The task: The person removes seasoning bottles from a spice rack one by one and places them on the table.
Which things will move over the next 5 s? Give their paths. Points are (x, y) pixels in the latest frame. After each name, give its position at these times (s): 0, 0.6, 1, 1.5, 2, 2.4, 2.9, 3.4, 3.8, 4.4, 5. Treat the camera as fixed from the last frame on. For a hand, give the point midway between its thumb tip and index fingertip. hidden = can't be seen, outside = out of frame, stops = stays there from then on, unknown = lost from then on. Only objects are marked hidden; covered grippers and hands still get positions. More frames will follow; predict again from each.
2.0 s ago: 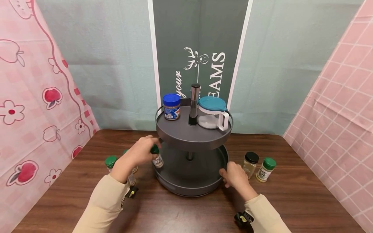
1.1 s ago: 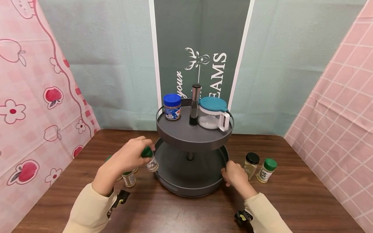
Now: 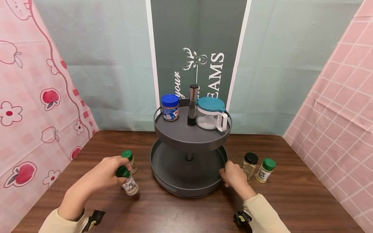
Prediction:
green-capped spice bottle: (127, 181) (114, 186) (107, 185) (106, 184) (106, 184) (106, 184) (101, 185) stops
left hand: (130, 178) (117, 183) (109, 180) (109, 179) (110, 179) (111, 178) (116, 170) (132, 166) (144, 164) (153, 164) (157, 164)

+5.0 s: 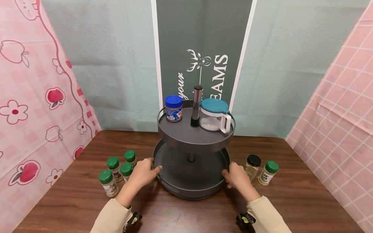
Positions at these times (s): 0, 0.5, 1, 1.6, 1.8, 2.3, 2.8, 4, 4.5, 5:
left hand: (160, 164) (161, 173) (160, 173) (159, 168) (159, 169) (160, 169) (160, 168) (162, 176) (162, 174) (160, 170)
right hand: (231, 175) (231, 177) (233, 165) (239, 159) (242, 152) (246, 132) (239, 116) (234, 124) (232, 120) (233, 117)

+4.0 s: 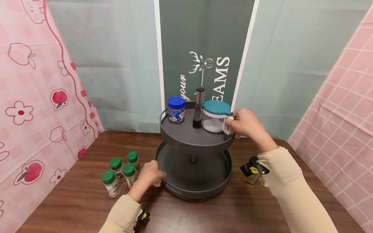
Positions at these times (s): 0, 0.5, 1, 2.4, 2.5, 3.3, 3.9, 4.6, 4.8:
clear seasoning pot with teal lid: (216, 116) (215, 115) (217, 112) (236, 107) (238, 107) (265, 117) (280, 129) (288, 147) (289, 154)
left hand: (165, 176) (164, 175) (163, 171) stops
right hand: (236, 125) (234, 121) (235, 118) (258, 112) (260, 111) (286, 123) (300, 139) (307, 161) (307, 168)

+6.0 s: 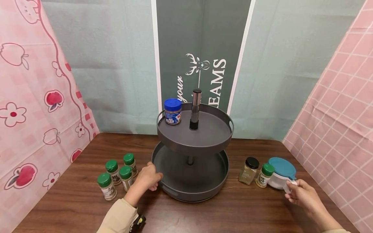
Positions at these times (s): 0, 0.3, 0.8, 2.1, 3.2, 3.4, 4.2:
clear seasoning pot with teal lid: (280, 173) (281, 175) (284, 176) (291, 173) stops
right hand: (296, 188) (296, 190) (298, 193) (296, 170) (240, 141) (230, 142) (195, 149)

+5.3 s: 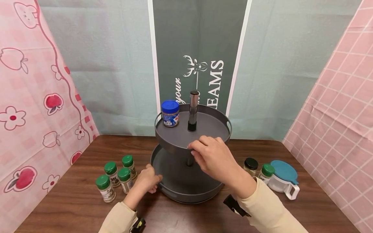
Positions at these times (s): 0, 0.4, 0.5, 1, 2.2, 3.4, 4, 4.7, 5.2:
right hand: (195, 152) (207, 152) (210, 153) (219, 150) (235, 134) (216, 142) (191, 149) (189, 152) (199, 153)

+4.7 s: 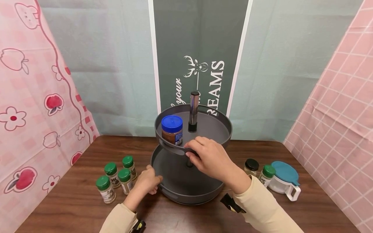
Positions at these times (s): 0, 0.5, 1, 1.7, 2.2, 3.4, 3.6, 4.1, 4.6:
blue-lidded jar: (172, 130) (172, 130) (172, 130) (172, 130) (172, 130) (172, 130) (172, 130) (172, 130) (194, 134)
right hand: (190, 153) (199, 154) (212, 154) (226, 147) (228, 144) (222, 137) (220, 136) (204, 131) (192, 134)

